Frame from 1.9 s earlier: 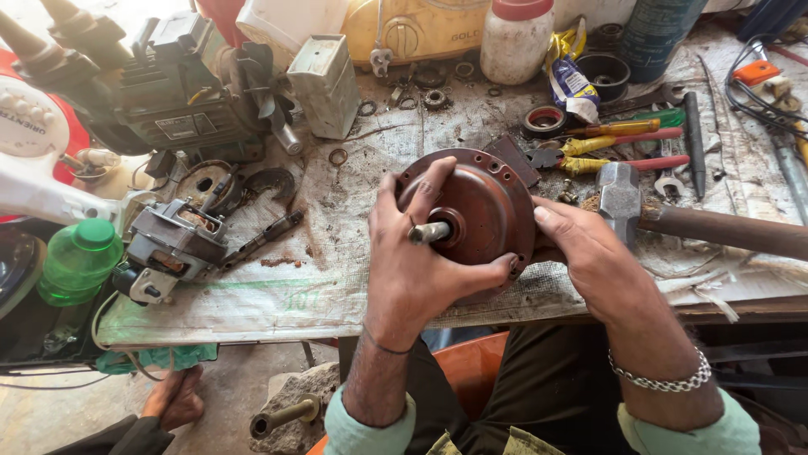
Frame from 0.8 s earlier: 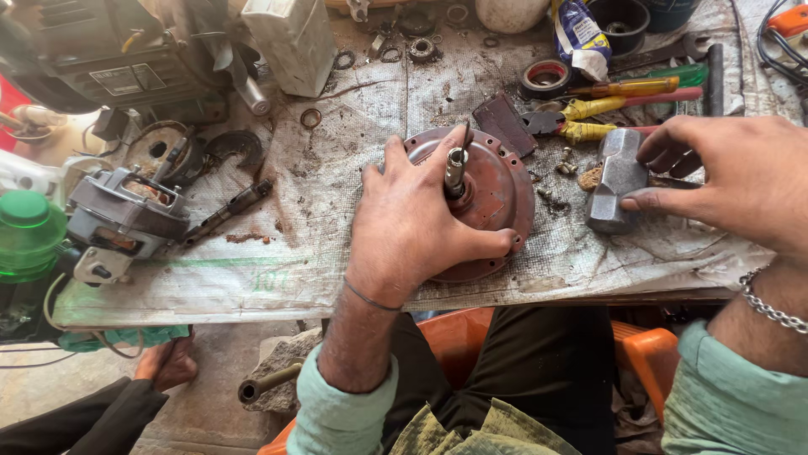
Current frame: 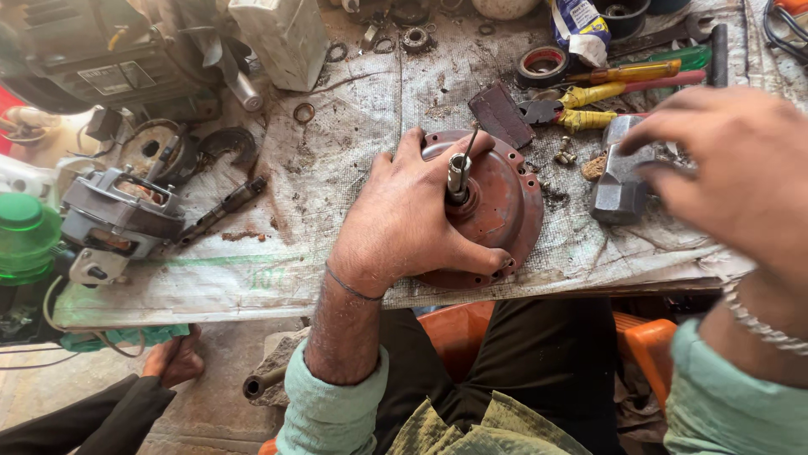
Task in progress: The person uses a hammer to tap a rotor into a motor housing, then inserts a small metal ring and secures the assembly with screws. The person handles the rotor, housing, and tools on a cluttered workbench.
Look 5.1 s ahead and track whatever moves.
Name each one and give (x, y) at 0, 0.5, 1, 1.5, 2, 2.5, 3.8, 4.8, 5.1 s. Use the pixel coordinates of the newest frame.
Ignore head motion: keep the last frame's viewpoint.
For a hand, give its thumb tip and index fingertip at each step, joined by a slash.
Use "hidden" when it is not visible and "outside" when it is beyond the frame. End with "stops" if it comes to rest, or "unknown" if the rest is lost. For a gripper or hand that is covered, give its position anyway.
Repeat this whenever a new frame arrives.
red-brown motor housing with shaft: (470, 207) (473, 205) (474, 204) (454, 182) (459, 180) stops
yellow-handled screwdriver: (634, 72) (634, 72) (634, 72) (634, 72) (634, 72) (634, 72) (634, 72) (642, 83) (623, 97)
small metal screw: (548, 192) (532, 207) (516, 221) (501, 235) (490, 247) (485, 247) (485, 251) (490, 242) (490, 242)
left hand: (495, 274)/(481, 133) (496, 268)/(480, 132) (500, 266)/(476, 126) (487, 237)/(466, 102) (463, 266)/(476, 102) (459, 267)/(470, 105) (461, 265)/(478, 104) (463, 267)/(477, 110) (473, 266)/(484, 106)
right hand: (644, 175)/(631, 142) (571, 188)/(548, 171) (570, 257)/(554, 225) (524, 249)/(510, 222) (515, 250)/(487, 232) (513, 256)/(483, 236) (491, 267)/(500, 246) (653, 103)/(665, 62) (657, 93)/(680, 59)

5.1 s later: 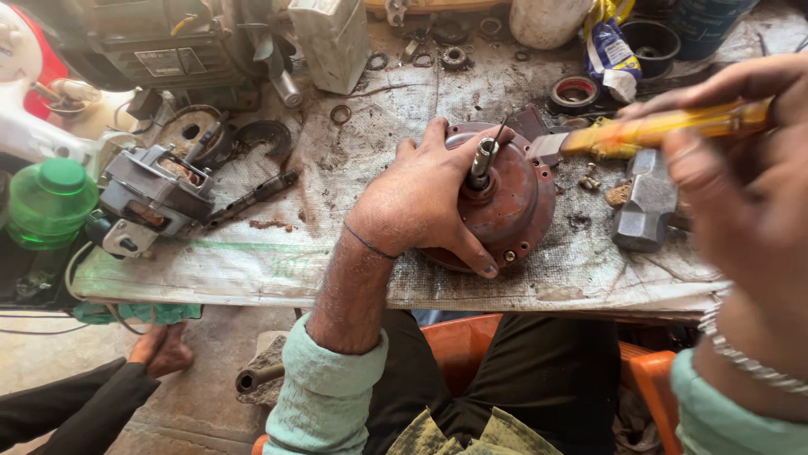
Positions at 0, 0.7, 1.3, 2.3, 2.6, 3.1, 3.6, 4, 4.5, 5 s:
yellow-handled screwdriver: (656, 130) (550, 221) (529, 230) (525, 236) (538, 228) (531, 228) (536, 232) (630, 163) (635, 160) (597, 186)
small metal screw: (588, 183) (588, 183) (588, 183) (588, 183) (588, 183) (588, 183) (588, 183) (588, 183) (588, 183) (567, 206)
left hand: (485, 280)/(511, 127) (482, 280)/(503, 126) (484, 279)/(503, 125) (484, 277)/(496, 123) (483, 278)/(497, 126) (483, 278)/(502, 128) (481, 276)/(504, 125) (500, 274)/(476, 112) (455, 300)/(422, 176) (511, 287)/(456, 193)
right hand: (683, 132)/(707, 102) (533, 260)/(547, 179) (512, 253)/(506, 171) (519, 250)/(493, 192) (519, 249)/(504, 179) (524, 251)/(501, 179) (525, 252)/(502, 180) (588, 188)/(610, 127) (612, 221)/(655, 149) (610, 195)/(591, 167)

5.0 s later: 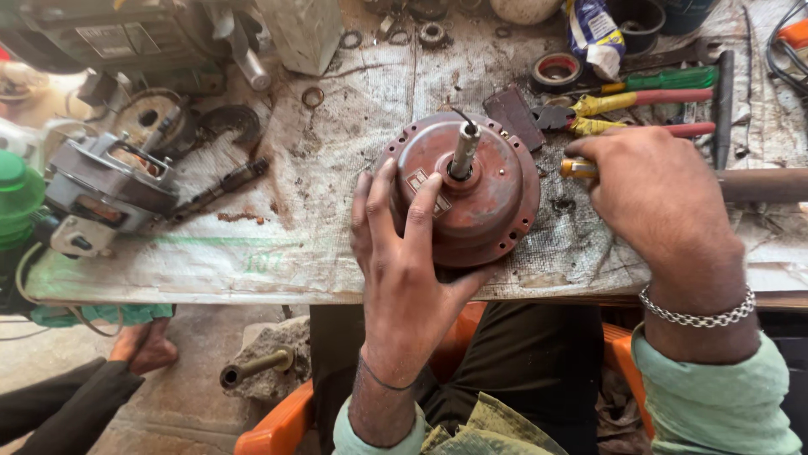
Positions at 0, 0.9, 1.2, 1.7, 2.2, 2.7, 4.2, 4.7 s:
yellow-handled screwdriver: (581, 168) (545, 242) (550, 250) (591, 182) (586, 176) (562, 175) (536, 208) (549, 203)
small metal screw: (550, 188) (512, 232) stops
left hand: (495, 274)/(436, 179) (500, 260)/(503, 251) (503, 262)/(504, 251) (500, 261)/(505, 243) (500, 260)/(506, 240) (498, 262)/(504, 240) (508, 252)/(501, 238) (507, 252)/(504, 241)
right hand: (594, 177)/(575, 149) (532, 253)/(519, 220) (543, 259)/(525, 233) (552, 213)/(531, 152) (545, 198)/(588, 140) (534, 211)/(553, 124) (521, 231)/(523, 159) (522, 226)/(522, 149)

